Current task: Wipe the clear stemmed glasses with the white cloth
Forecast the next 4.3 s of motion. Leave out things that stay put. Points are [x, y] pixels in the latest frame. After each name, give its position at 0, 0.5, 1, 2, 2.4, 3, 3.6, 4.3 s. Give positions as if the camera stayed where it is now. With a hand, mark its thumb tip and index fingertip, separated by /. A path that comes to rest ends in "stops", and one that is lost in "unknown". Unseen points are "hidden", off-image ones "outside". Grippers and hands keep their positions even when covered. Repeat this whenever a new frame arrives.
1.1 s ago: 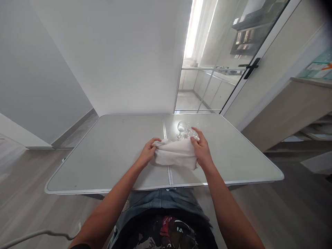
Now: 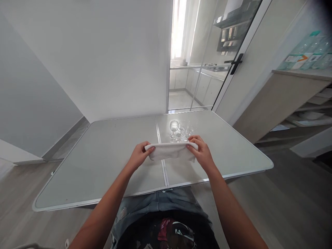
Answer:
white cloth: [172, 151] [166, 156] [204, 164] [163, 160] [132, 156] [134, 158] [195, 153] [193, 148]
clear stemmed glass: hidden hidden [173, 139] [118, 140] [107, 145] [109, 146] [106, 145] [106, 145]
clear stemmed glass: hidden hidden hidden [160, 135] [121, 140] [121, 143] stops
clear stemmed glass: hidden hidden hidden hidden hidden hidden [174, 128] [150, 138]
left hand: [155, 149]/[153, 151] [167, 152]/[162, 153] [173, 144]/[170, 142] [123, 141]/[124, 141] [112, 146]/[112, 146] [112, 148]/[109, 147] [173, 137]/[168, 134] [154, 140]/[152, 138]
right hand: [187, 145]/[188, 147] [172, 154]/[171, 149] [196, 145]/[195, 151] [155, 144]/[155, 146] [122, 145]/[123, 148] [124, 148]/[126, 140] [190, 138]/[197, 133] [193, 132]/[194, 132]

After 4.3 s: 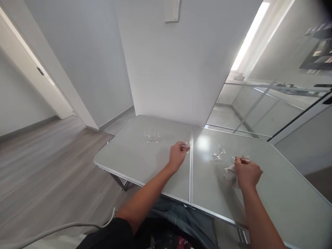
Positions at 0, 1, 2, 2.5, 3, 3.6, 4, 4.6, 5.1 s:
white cloth: [231, 176] [156, 161] [213, 166] [183, 157] [175, 156] [201, 157] [196, 146] [207, 148] [227, 146]
clear stemmed glass: [186, 145] [142, 139] [142, 142] [142, 142] [142, 142] [142, 142] [142, 142] hidden hidden
clear stemmed glass: [243, 158] [154, 140] [155, 143] [155, 143] [155, 143] [155, 143] [155, 143] hidden hidden
clear stemmed glass: [219, 152] [219, 152] [220, 147] [174, 142] [165, 145] [165, 144] [165, 144] [165, 149] [164, 147]
left hand: [189, 147]/[188, 145] [144, 143]/[144, 142] [192, 171]/[185, 172] unknown
right hand: [238, 157]/[238, 158] [152, 146]/[152, 148] [216, 151]/[216, 152] [169, 147]/[172, 150] [165, 146]/[167, 143] [203, 144]/[198, 144] [203, 147]/[203, 145] [212, 148]/[214, 145] [236, 148]/[235, 145]

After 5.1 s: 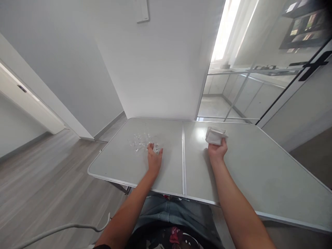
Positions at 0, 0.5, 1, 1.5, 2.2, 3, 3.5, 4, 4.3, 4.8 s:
white cloth: [215, 136] [199, 135] [182, 140] [182, 147] [182, 153] [186, 153] [186, 157] [188, 155] [191, 151] [190, 144]
clear stemmed glass: [157, 147] [176, 141] [176, 146] [180, 150] [182, 154] [185, 153] [185, 158] [186, 155] [185, 151] [184, 149]
left hand: [161, 149]/[152, 143] [175, 146]/[172, 141] [175, 149]/[172, 144] [176, 152]/[174, 147] [179, 158]/[178, 151] [181, 158]/[179, 152] [181, 162]/[181, 156] [182, 160]/[180, 152] [181, 157]/[178, 149] [179, 154]/[177, 149]
right hand: [223, 137]/[222, 135] [200, 135]/[200, 136] [185, 143]/[189, 145] [185, 145]/[188, 145] [191, 160]/[191, 161] [190, 152]/[196, 152] [195, 165]/[198, 170] [193, 154]/[199, 153] [199, 150]/[204, 151] [196, 147]/[198, 147]

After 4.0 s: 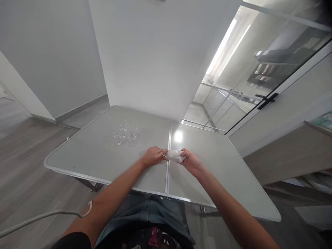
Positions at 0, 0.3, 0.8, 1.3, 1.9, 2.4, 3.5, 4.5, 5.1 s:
white cloth: [176, 156] [179, 151] [179, 145] [178, 145] [171, 153] [174, 150] [176, 150] [168, 140] [172, 144]
clear stemmed glass: [172, 155] [171, 151] [171, 149] [170, 148] [169, 153] [170, 151] [170, 151] [164, 141] [166, 147]
left hand: [168, 159]/[167, 152] [168, 156]/[165, 148] [167, 154]/[165, 148] [166, 152]/[164, 146] [167, 156]/[167, 151] [167, 156]/[166, 150] [167, 156]/[166, 150] [161, 144]/[158, 150] [165, 153]/[162, 157]
right hand: [181, 155]/[187, 155] [185, 152]/[190, 153] [185, 148]/[186, 149] [180, 148]/[184, 150] [179, 159]/[181, 158] [180, 153]/[179, 149] [182, 154]/[180, 151] [170, 148]/[170, 139] [180, 145]/[176, 144]

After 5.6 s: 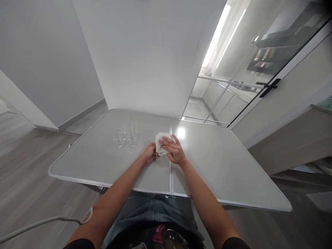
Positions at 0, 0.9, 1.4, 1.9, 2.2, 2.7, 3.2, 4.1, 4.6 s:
clear stemmed glass: [162, 146] [163, 146] [162, 137] [165, 145] [161, 142] [163, 138] [166, 148] [163, 143] [163, 143]
left hand: [161, 146]/[158, 149] [164, 152]/[160, 156] [160, 142]/[160, 147] [165, 150]/[162, 154] [159, 147]/[158, 151] [161, 143]/[161, 148] [166, 153]/[162, 157] [163, 146]/[162, 152] [164, 147]/[161, 153]
right hand: [166, 152]/[162, 150] [168, 150]/[164, 146] [171, 143]/[169, 137] [174, 143]/[170, 142] [164, 150]/[159, 149] [175, 139]/[170, 137] [173, 140]/[168, 143] [167, 147]/[164, 139] [171, 144]/[166, 137]

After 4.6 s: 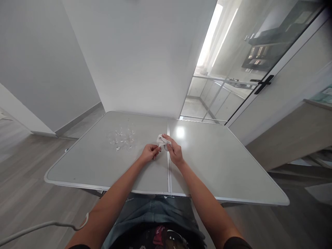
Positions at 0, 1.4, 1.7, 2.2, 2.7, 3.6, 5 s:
white cloth: [163, 140] [161, 140] [160, 136] [159, 142] [161, 144] [172, 141] [165, 151]
left hand: [162, 147]/[159, 154] [159, 149]/[157, 151] [161, 145]/[160, 152] [160, 146]/[156, 139] [160, 144]/[157, 138] [163, 151]/[161, 140] [156, 147]/[158, 138]
right hand: [168, 145]/[163, 137] [165, 150]/[161, 148] [168, 142]/[162, 143] [163, 142]/[162, 147] [163, 143]/[165, 148] [181, 134]/[176, 137] [164, 147]/[162, 150]

